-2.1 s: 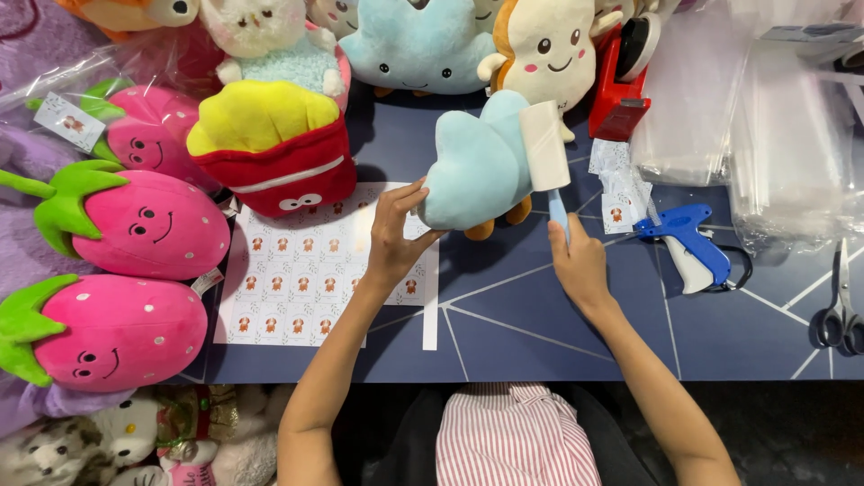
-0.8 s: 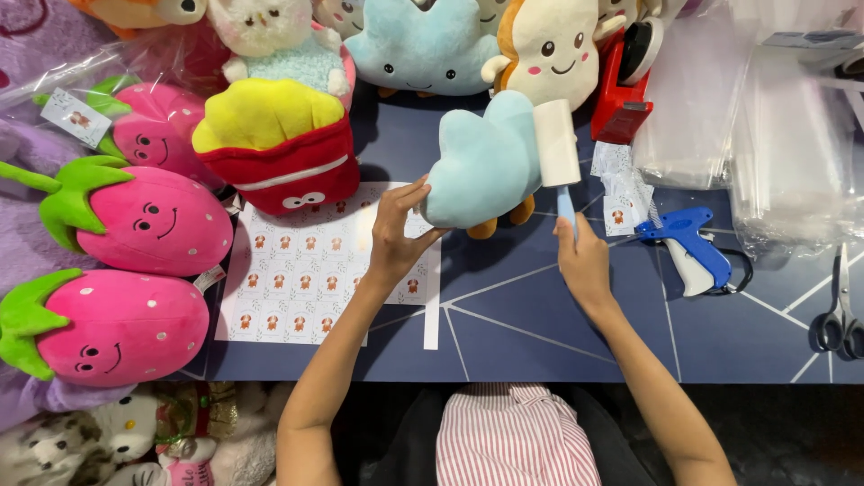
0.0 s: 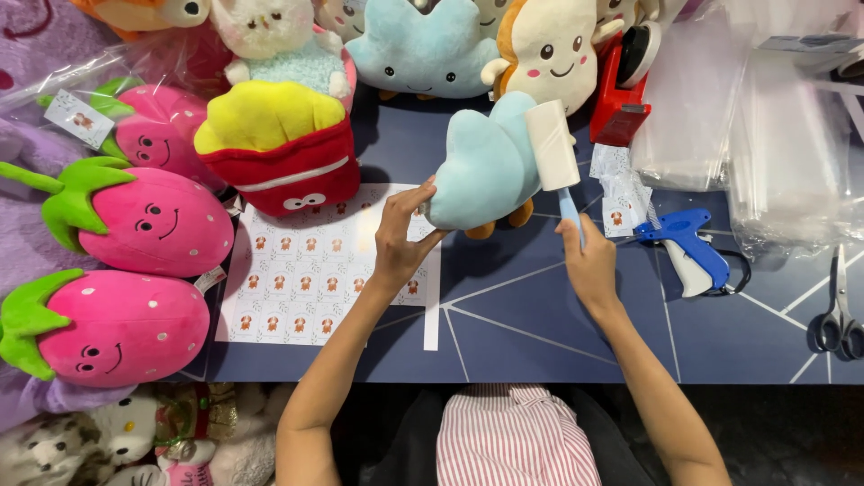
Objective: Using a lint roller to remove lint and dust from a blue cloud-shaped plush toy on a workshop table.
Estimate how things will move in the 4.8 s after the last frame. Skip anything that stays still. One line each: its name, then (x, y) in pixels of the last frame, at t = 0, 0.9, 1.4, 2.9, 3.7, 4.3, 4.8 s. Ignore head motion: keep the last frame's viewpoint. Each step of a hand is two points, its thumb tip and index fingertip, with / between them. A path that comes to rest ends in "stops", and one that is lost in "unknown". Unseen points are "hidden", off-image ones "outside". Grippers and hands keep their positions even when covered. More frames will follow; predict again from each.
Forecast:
lint roller with blue handle: (556, 161) (494, 214) (510, 181) (511, 185) (546, 155) (528, 169) (474, 215)
left hand: (453, 225)/(432, 188) (450, 224)/(437, 198) (451, 220)/(440, 196) (454, 224)/(442, 199) (453, 225)/(433, 187) (449, 221)/(419, 192) (437, 207)/(406, 191)
right hand: (566, 221)/(561, 237) (524, 253)/(532, 260) (544, 235)/(549, 240) (541, 234)/(555, 241) (560, 217)/(555, 232) (549, 228)/(547, 238) (512, 261)/(527, 258)

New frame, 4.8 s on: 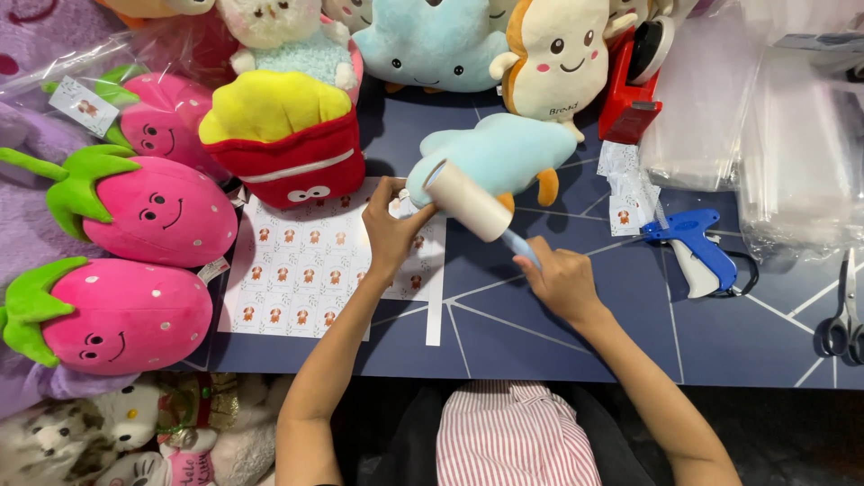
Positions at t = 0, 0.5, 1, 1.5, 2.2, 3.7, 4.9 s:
lint roller with blue handle: (479, 212) (500, 190) (526, 173) (509, 187) (557, 158) (508, 185) (507, 195)
left hand: (443, 203)/(411, 186) (438, 195)/(405, 186) (431, 192)/(403, 185) (426, 187)/(406, 188) (428, 188)/(405, 186) (437, 211)/(409, 184) (420, 215)/(415, 192)
right hand: (517, 259)/(532, 256) (523, 248)/(539, 248) (541, 234)/(552, 237) (525, 245)/(541, 240) (560, 222)/(558, 236) (530, 241)/(545, 242) (531, 246)/(546, 246)

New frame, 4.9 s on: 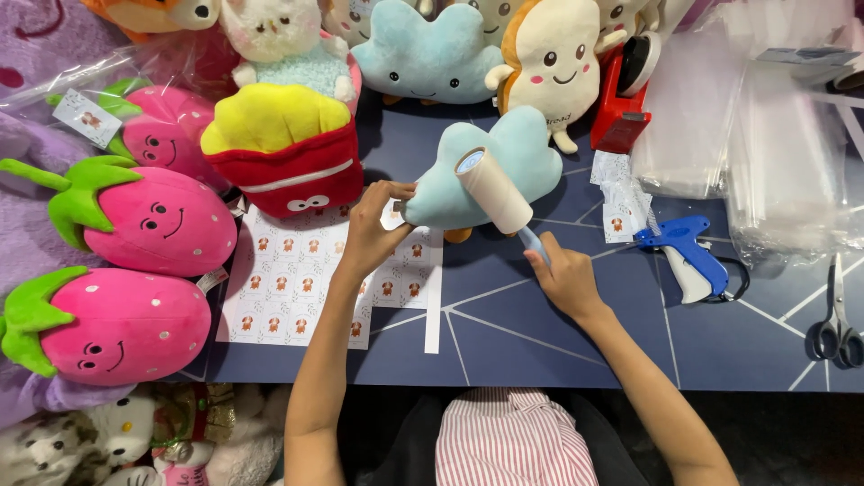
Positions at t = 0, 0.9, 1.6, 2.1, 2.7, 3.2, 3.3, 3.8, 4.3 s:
lint roller with blue handle: (502, 203) (606, 152) (570, 162) (579, 164) (517, 182) (521, 183) (481, 209) (558, 166) (550, 178)
left hand: (417, 223)/(412, 200) (423, 222)/(421, 210) (422, 221)/(413, 204) (424, 221)/(413, 201) (421, 219)/(406, 181) (434, 211)/(406, 189) (433, 209)/(408, 191) (443, 216)/(419, 199) (450, 234)/(431, 223)
right hand: (526, 253)/(541, 253) (602, 211)/(578, 224) (568, 220)/(563, 238) (577, 221)/(571, 237) (534, 241)/(544, 245) (530, 244)/(543, 245) (512, 260)/(526, 258) (555, 229)/(544, 243) (559, 245)/(545, 248)

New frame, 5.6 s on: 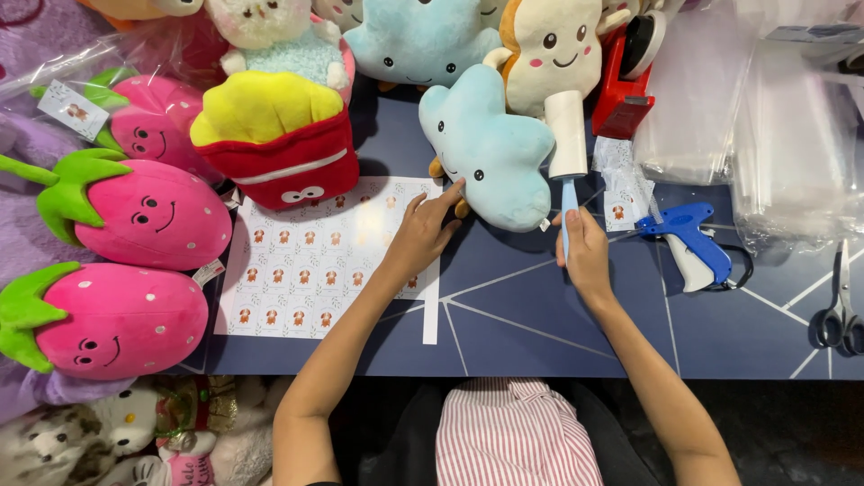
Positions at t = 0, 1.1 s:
lint roller with blue handle: (567, 149) (546, 158)
left hand: (457, 222)/(462, 181) (429, 188)/(427, 156)
right hand: (573, 210)/(552, 227) (553, 223)/(561, 232)

